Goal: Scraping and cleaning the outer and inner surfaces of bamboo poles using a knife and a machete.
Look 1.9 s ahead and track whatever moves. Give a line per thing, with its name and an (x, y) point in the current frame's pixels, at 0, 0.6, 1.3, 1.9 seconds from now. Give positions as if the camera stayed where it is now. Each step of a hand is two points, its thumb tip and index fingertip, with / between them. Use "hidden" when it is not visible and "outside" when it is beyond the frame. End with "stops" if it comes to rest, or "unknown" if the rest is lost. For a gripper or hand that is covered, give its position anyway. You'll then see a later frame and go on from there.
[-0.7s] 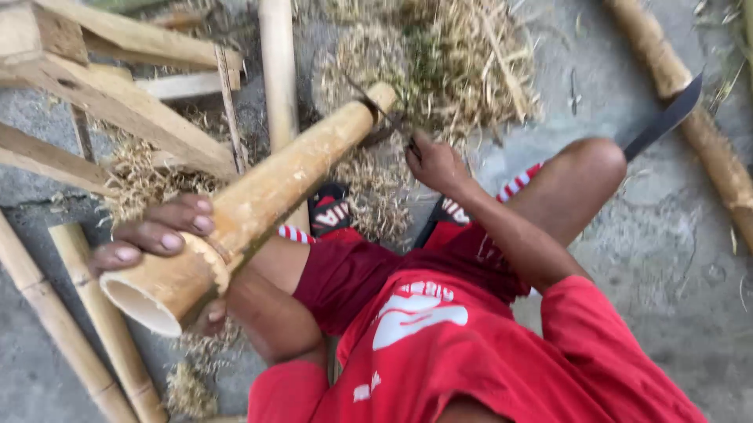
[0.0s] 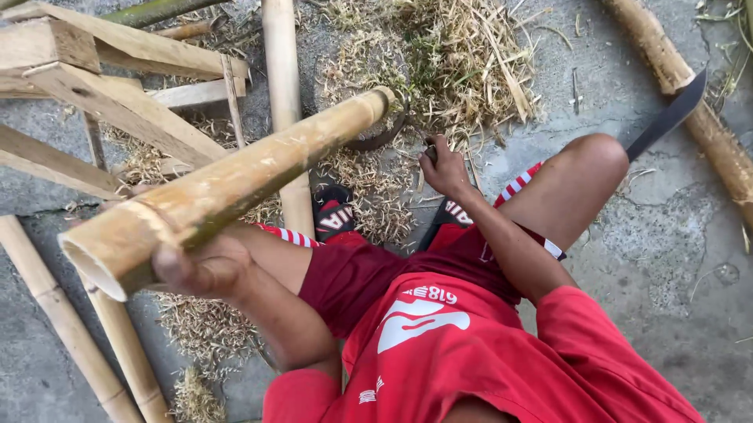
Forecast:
thick hollow bamboo pole: (239, 183) (252, 199) (244, 202) (238, 199)
small scraping knife: (414, 125) (373, 143) (343, 155) (366, 126)
left hand: (165, 242)/(67, 234) (202, 257)/(101, 250) (192, 258)/(85, 255) (190, 243)/(87, 243)
right hand: (420, 155)/(429, 138) (394, 171)/(400, 153) (368, 188)/(372, 172) (389, 166)/(399, 157)

